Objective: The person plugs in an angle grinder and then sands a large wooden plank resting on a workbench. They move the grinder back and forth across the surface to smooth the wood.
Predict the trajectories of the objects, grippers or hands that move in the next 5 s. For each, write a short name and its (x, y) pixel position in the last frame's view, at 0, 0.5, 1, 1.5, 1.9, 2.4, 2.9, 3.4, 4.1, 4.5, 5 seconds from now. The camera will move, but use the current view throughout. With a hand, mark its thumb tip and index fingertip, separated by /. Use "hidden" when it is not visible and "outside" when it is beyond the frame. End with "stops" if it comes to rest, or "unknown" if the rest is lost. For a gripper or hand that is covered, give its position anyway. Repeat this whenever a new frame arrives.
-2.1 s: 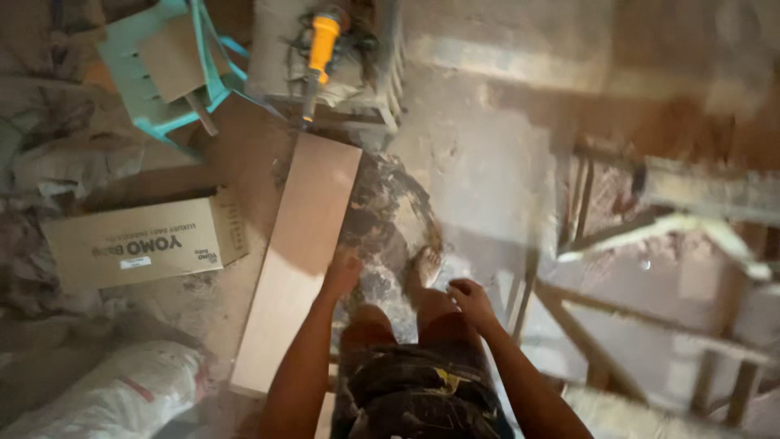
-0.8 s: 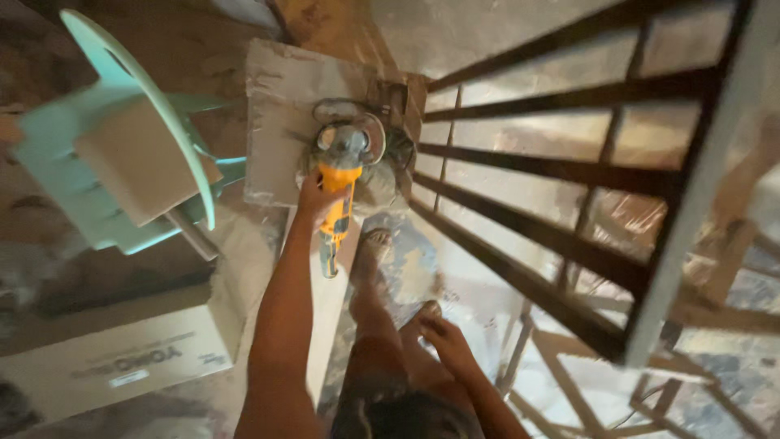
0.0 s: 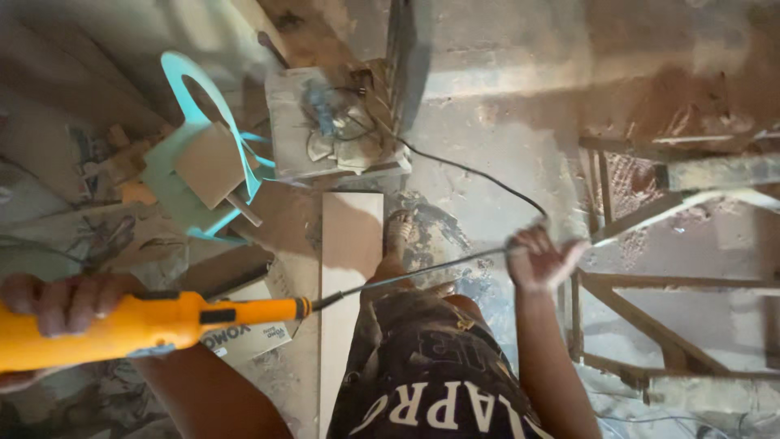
yellow angle grinder: (85, 332) (179, 303) (415, 340) (390, 350) (446, 426) outside outside outside (536, 419) (516, 379) (490, 361)
black power cord with plug: (512, 248) (584, 304) (530, 282) outside outside outside outside outside outside (491, 380) (482, 371)
left hand: (1, 391)/(28, 322) (33, 315)/(63, 296) (368, 280)/(390, 277) (382, 322)/(424, 330) (452, 412)/(483, 402) outside outside outside (549, 423)/(541, 415) (540, 388)/(533, 382) (527, 374)/(516, 368)
right hand: (588, 239)/(550, 220) (622, 296)/(607, 297) (540, 328)/(550, 319) outside outside outside outside outside outside (506, 385)/(506, 387) (491, 377)/(489, 378)

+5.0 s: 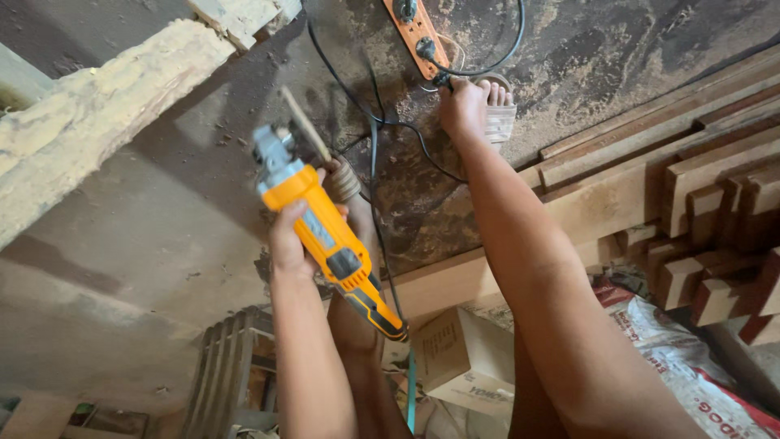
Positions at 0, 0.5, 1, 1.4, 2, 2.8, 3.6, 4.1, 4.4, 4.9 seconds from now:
yellow angle grinder: (317, 228) (340, 244) (336, 248) (345, 246) (344, 245) (343, 241) (332, 371) outside hidden hidden
black power cord with plug: (439, 88) (434, 92) (427, 88) (422, 86) (426, 90) (433, 95) hidden hidden hidden hidden
left hand: (301, 203)/(320, 179) (319, 233)/(340, 208) (316, 241)/(336, 215) (332, 237)/(339, 212) (329, 236)/(344, 212) (331, 231)/(353, 213) (295, 369)/(338, 314) outside unknown
right hand: (442, 88)/(449, 85) (447, 84)/(446, 86) (439, 86)/(443, 92) (434, 76)/(437, 83) (440, 83)/(441, 83) (455, 94)/(459, 91) (454, 244)/(465, 209) outside unknown

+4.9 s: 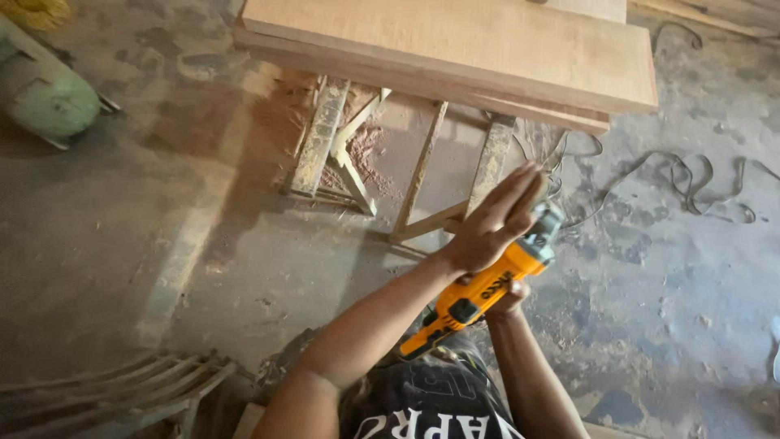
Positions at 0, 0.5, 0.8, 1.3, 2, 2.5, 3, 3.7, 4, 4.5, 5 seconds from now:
yellow angle grinder: (495, 280) (505, 263) (539, 292) (518, 346) (521, 328) (503, 320) (507, 301) (512, 290) (516, 273) (508, 265) (519, 266)
large wide wooden plank: (451, 43) (451, 43) (451, 43) (539, 5) (538, 5) (540, 61) (512, 41) (498, 43) (492, 44) (471, 129) (480, 130)
left hand: (530, 216)/(534, 166) (515, 170)/(549, 151) (434, 142)/(444, 149) (480, 77)/(481, 97) (484, 78)/(483, 93) (431, 126)/(450, 138) (453, 110)/(456, 119) (460, 119)/(466, 120) (455, 119)/(463, 123) (410, 166)/(422, 174) (396, 164)/(406, 180)
right hand: (515, 283)/(492, 247) (508, 279)/(507, 238) (524, 297)/(538, 270) (497, 336)/(512, 339) (503, 316)/(520, 320) (488, 309)/(508, 312) (489, 292)/(506, 294) (492, 284)/(509, 282) (498, 268)/(515, 267) (492, 262)/(509, 259) (499, 264)/(509, 260)

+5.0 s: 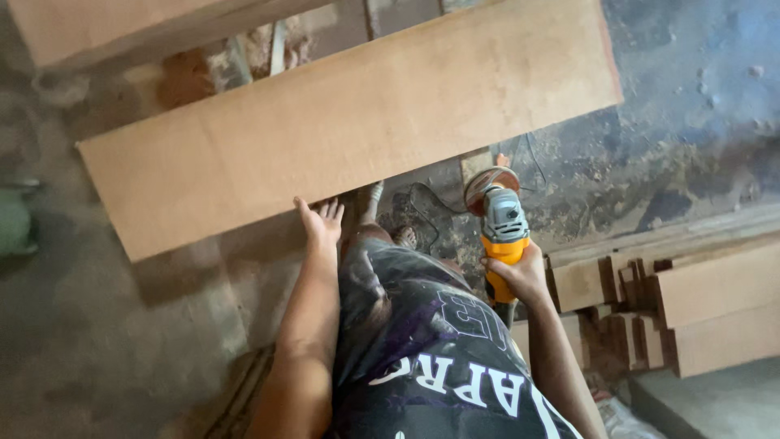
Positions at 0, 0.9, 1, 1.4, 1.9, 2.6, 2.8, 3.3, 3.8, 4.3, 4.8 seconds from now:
yellow angle grinder: (505, 248) (483, 241) (485, 227) (446, 187) (402, 186) (405, 186) (405, 183) (393, 189) (340, 211) (307, 216) (227, 236)
large wide wooden plank: (360, 122) (314, 124) stops
left hand: (294, 199)/(315, 200) (308, 199)/(324, 204) (365, 209)/(365, 204) (436, 252)/(436, 236) (382, 259)/(372, 244) (367, 249)/(368, 248) (351, 232)/(357, 250) (349, 237)/(357, 246) (339, 223)/(353, 219) (303, 227)/(331, 230) (225, 251)/(260, 249)
right hand: (485, 260)/(491, 246) (468, 258)/(473, 241) (468, 242)/(470, 223) (439, 190)/(433, 170) (394, 182)/(400, 163) (399, 181)/(402, 171) (400, 177)/(402, 168) (386, 182)/(387, 175) (324, 217)/(326, 206) (284, 222)/(289, 215) (196, 248)/(205, 242)

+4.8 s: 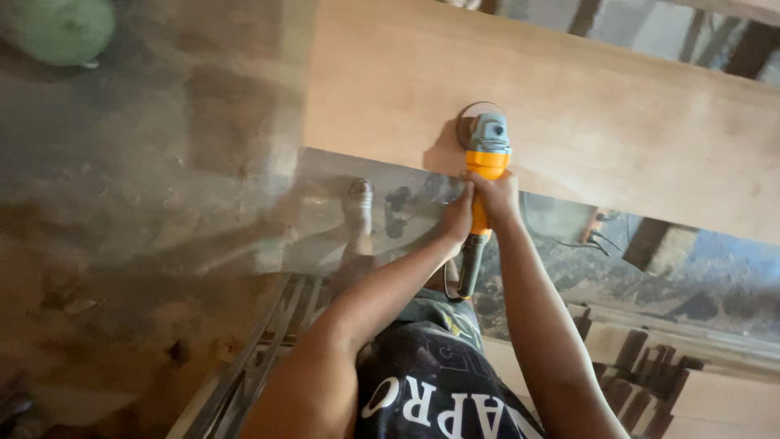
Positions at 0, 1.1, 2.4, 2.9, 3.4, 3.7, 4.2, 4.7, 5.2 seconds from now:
yellow angle grinder: (485, 177) (482, 187) (483, 149) (438, 148) (518, 183) (598, 209) (621, 197) (514, 151) (404, 145)
left hand: (467, 185)/(482, 199) (462, 201)/(476, 199) (461, 161)/(477, 174) (416, 167)/(429, 164) (497, 196)/(501, 193) (572, 216)/(576, 224) (598, 201)/(585, 212) (493, 160)/(500, 185) (390, 164)/(412, 166)
right hand: (466, 174)/(472, 172) (474, 189)/(489, 180) (466, 147)/(473, 143) (419, 148)/(434, 138) (512, 181)/(524, 173) (592, 206)/(597, 203) (612, 190)/(613, 190) (499, 147)/(504, 144) (386, 148)/(401, 140)

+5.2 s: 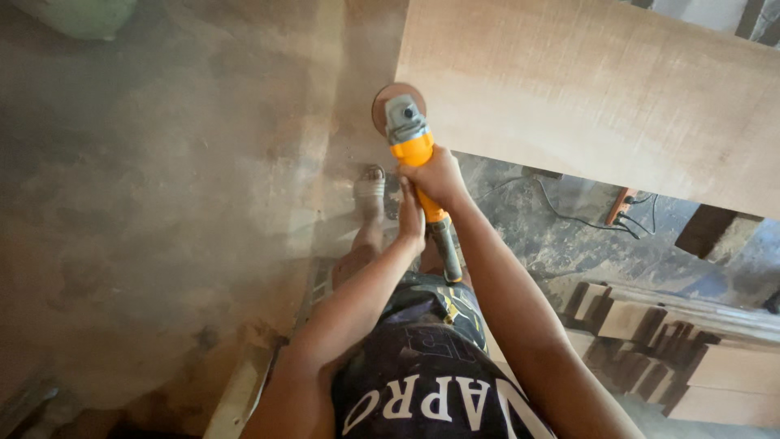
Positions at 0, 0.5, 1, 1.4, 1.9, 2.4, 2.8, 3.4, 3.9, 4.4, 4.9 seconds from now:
yellow angle grinder: (417, 161) (471, 174) (659, 220) (638, 205) (532, 162) (489, 150) (575, 180) (692, 219) (594, 193) (455, 181) (454, 186)
left hand: (403, 181)/(424, 179) (456, 198)/(470, 191) (628, 227)/(622, 239) (613, 208)/(606, 223) (508, 174)/(522, 190) (465, 169)/(482, 166) (545, 193)/(558, 194) (665, 222)/(651, 229) (572, 202)/(571, 216) (438, 199)/(465, 204) (435, 208)/(453, 198)
right hand: (400, 169)/(415, 158) (467, 188)/(484, 172) (646, 221)/(648, 218) (627, 199)/(628, 196) (517, 163)/(523, 160) (480, 159)/(494, 152) (574, 186)/(585, 179) (684, 214)/(683, 212) (583, 194)/(584, 192) (437, 192)/(447, 183) (439, 203)/(454, 192)

